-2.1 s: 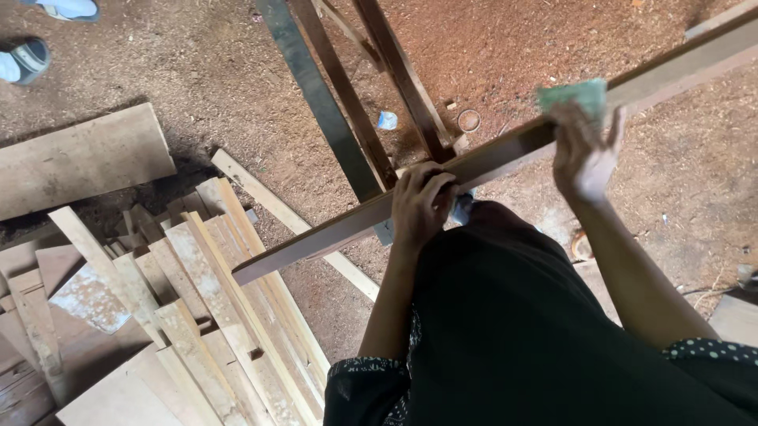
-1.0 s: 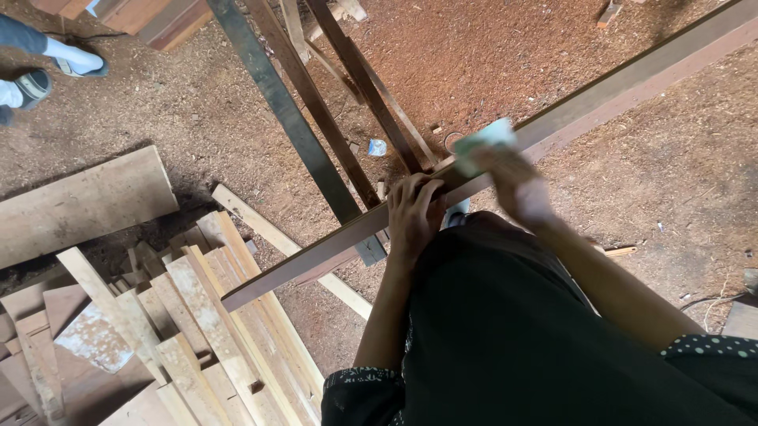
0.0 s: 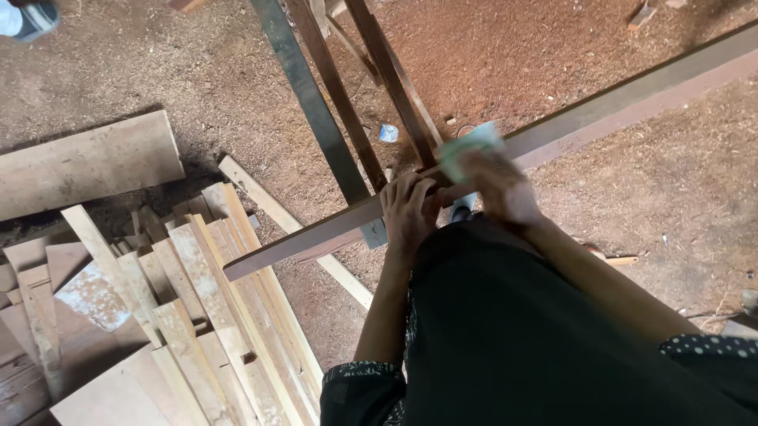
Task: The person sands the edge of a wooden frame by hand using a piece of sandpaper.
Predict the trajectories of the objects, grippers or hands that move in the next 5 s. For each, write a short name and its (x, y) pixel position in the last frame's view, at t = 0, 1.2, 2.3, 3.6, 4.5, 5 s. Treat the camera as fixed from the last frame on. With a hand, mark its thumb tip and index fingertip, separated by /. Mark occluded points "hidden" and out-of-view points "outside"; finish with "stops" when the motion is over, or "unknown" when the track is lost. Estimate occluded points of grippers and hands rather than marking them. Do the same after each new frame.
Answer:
green sandpaper piece: (469, 150) (466, 158) (574, 94) (465, 155) (543, 115) (446, 157)
left hand: (443, 191)/(431, 182) (443, 181)/(439, 174) (437, 181)/(433, 173) (433, 188)/(429, 174) (442, 191)/(442, 174) (389, 205)/(371, 193)
right hand: (474, 175)/(465, 163) (475, 178)/(472, 174) (570, 115)/(567, 117) (476, 181)/(472, 178) (532, 140)/(531, 138) (443, 176)/(437, 165)

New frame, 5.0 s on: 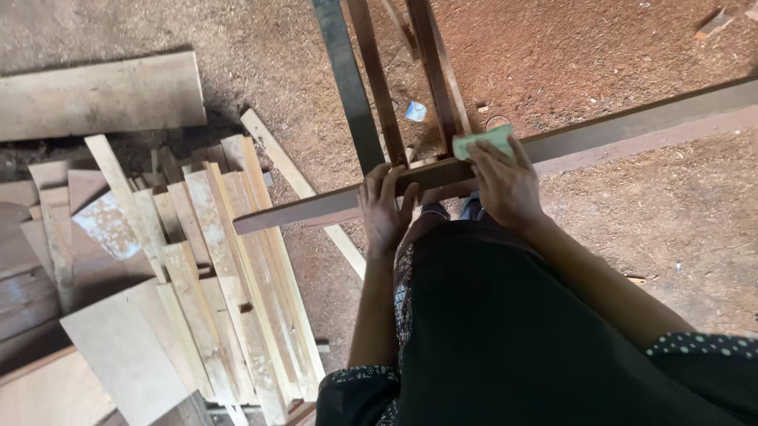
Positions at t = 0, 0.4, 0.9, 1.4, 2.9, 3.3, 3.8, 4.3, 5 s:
green sandpaper piece: (484, 143) (435, 153) (441, 142) (429, 146) (492, 145) (488, 142) (441, 156) (445, 146) (355, 172)
left hand: (416, 184)/(400, 169) (403, 186)/(395, 173) (397, 186)/(386, 171) (378, 189)/(366, 165) (384, 184)/(371, 169) (384, 184)/(373, 169) (384, 183)/(372, 168) (380, 181)/(363, 169) (330, 188)/(328, 179)
right hand: (478, 162)/(474, 151) (434, 166)/(429, 163) (442, 158)/(435, 155) (425, 155)/(417, 153) (479, 159)/(478, 154) (477, 158)/(482, 158) (436, 187)/(434, 177) (448, 169)/(436, 165) (358, 201)/(345, 192)

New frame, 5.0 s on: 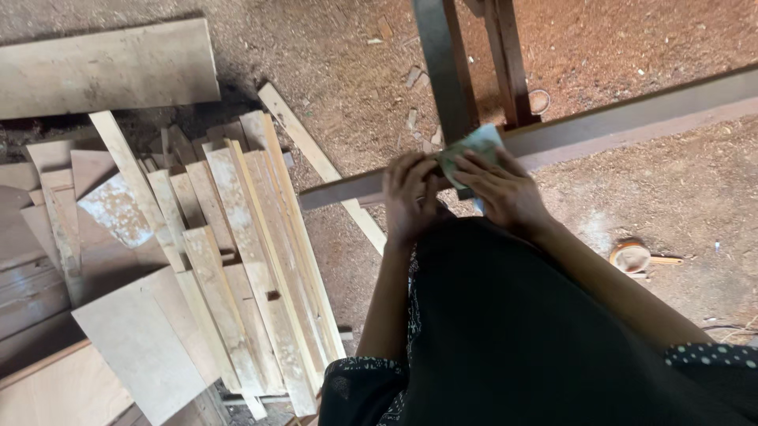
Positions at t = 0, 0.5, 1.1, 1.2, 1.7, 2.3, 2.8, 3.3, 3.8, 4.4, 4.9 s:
green sandpaper piece: (471, 154) (510, 130) (466, 161) (545, 124) (532, 131) (499, 125) (490, 136) (394, 165) (419, 152) (411, 164) (412, 174)
left hand: (435, 174)/(433, 163) (428, 185)/(427, 168) (423, 173)/(426, 165) (428, 175)/(430, 167) (434, 167)/(430, 160) (427, 170)/(418, 152) (392, 184)/(382, 160) (375, 200)/(373, 164) (369, 200)/(372, 170) (364, 195)/(372, 164) (373, 191)/(380, 164)
right hand: (474, 186)/(458, 177) (506, 153)/(496, 145) (482, 183)/(474, 179) (529, 146)/(528, 140) (527, 147)/(520, 135) (503, 156)/(489, 142) (472, 157)/(465, 144) (395, 198)/(381, 184) (404, 172)/(398, 167) (414, 193)/(400, 179) (417, 206)/(404, 186)

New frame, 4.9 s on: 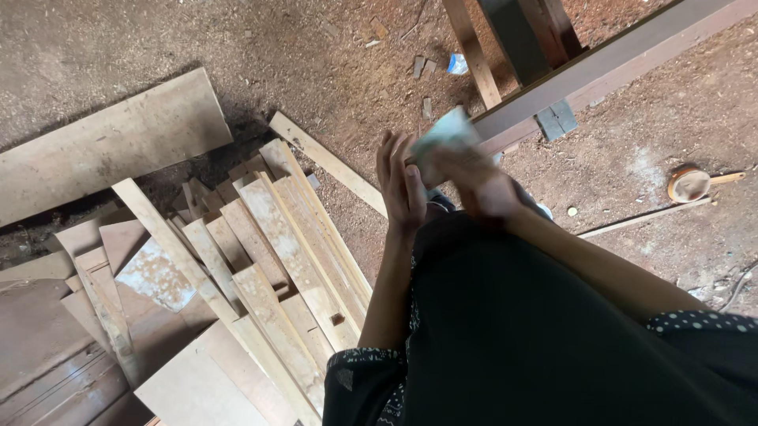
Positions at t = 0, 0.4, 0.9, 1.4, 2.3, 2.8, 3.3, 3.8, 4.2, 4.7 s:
green sandpaper piece: (444, 141) (435, 140) (445, 130) (450, 132) (438, 137) (419, 146) (423, 158) (498, 98) (487, 93) (455, 97)
left hand: (410, 167)/(410, 138) (408, 165)/(410, 133) (416, 158)/(414, 133) (420, 153)/(418, 133) (404, 163)/(397, 145) (386, 172)/(379, 152) (376, 177)/(374, 154) (417, 168)/(405, 144) (440, 167)/(411, 136) (437, 146)/(404, 120)
right hand: (456, 173)/(439, 155) (440, 163)/(427, 157) (450, 149)/(434, 146) (466, 156)/(450, 143) (440, 167)/(432, 150) (415, 186)/(396, 164) (423, 194)/(401, 180) (473, 126)/(463, 105) (462, 128)/(465, 126) (436, 139)/(421, 122)

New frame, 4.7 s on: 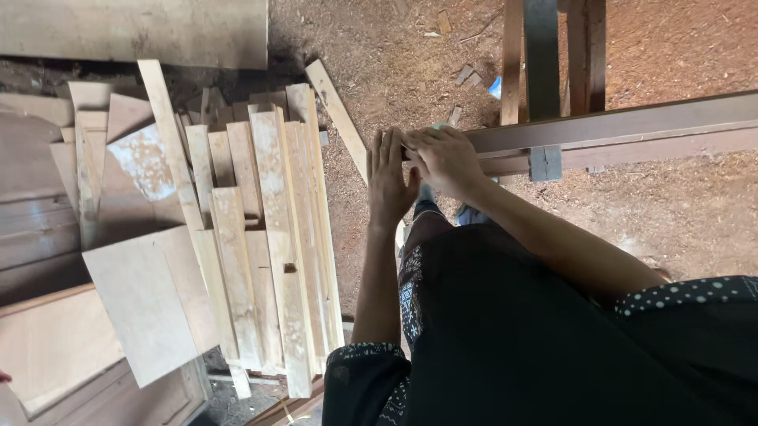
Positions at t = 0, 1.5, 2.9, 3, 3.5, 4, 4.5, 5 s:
green sandpaper piece: (439, 128) (470, 139) (394, 140) (413, 141) (521, 128) (507, 130) (482, 127) (528, 116)
left hand: (414, 164)/(395, 128) (415, 155)/(413, 125) (365, 138)/(367, 116) (371, 138)/(375, 118) (416, 135)/(419, 113) (430, 141)/(432, 131) (433, 137)/(435, 125) (436, 144)/(439, 135)
right hand: (410, 154)/(404, 135) (450, 171)/(445, 144) (383, 171)/(375, 143) (407, 175)/(391, 147) (494, 155)/(500, 125) (483, 133)/(481, 121) (468, 153)/(466, 133) (504, 139)/(502, 125)

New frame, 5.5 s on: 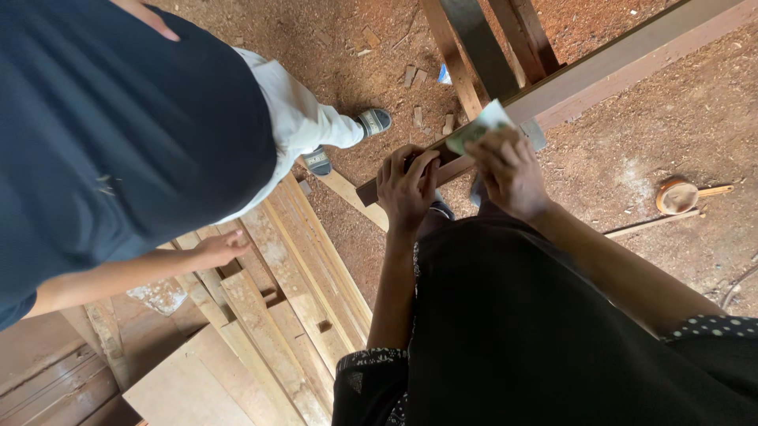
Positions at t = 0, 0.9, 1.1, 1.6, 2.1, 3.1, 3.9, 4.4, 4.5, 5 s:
green sandpaper piece: (480, 128) (492, 121) (504, 105) (493, 115) (551, 80) (509, 103) (487, 115) (567, 58) (537, 73) (478, 132)
left hand: (436, 159)/(434, 152) (438, 159)/(435, 153) (438, 158)/(436, 153) (437, 160)/(436, 153) (440, 157)/(437, 146) (464, 160)/(446, 135) (454, 158)/(435, 135) (449, 159)/(431, 136) (450, 157)/(432, 134) (463, 176)/(433, 127)
right hand: (480, 159)/(471, 144) (476, 152)/(467, 131) (484, 133)/(479, 110) (479, 141)/(468, 125) (530, 105)/(522, 88) (506, 145)/(495, 116) (488, 156)/(475, 133) (527, 76)/(515, 72) (523, 87)/(515, 78) (487, 166)/(472, 140)

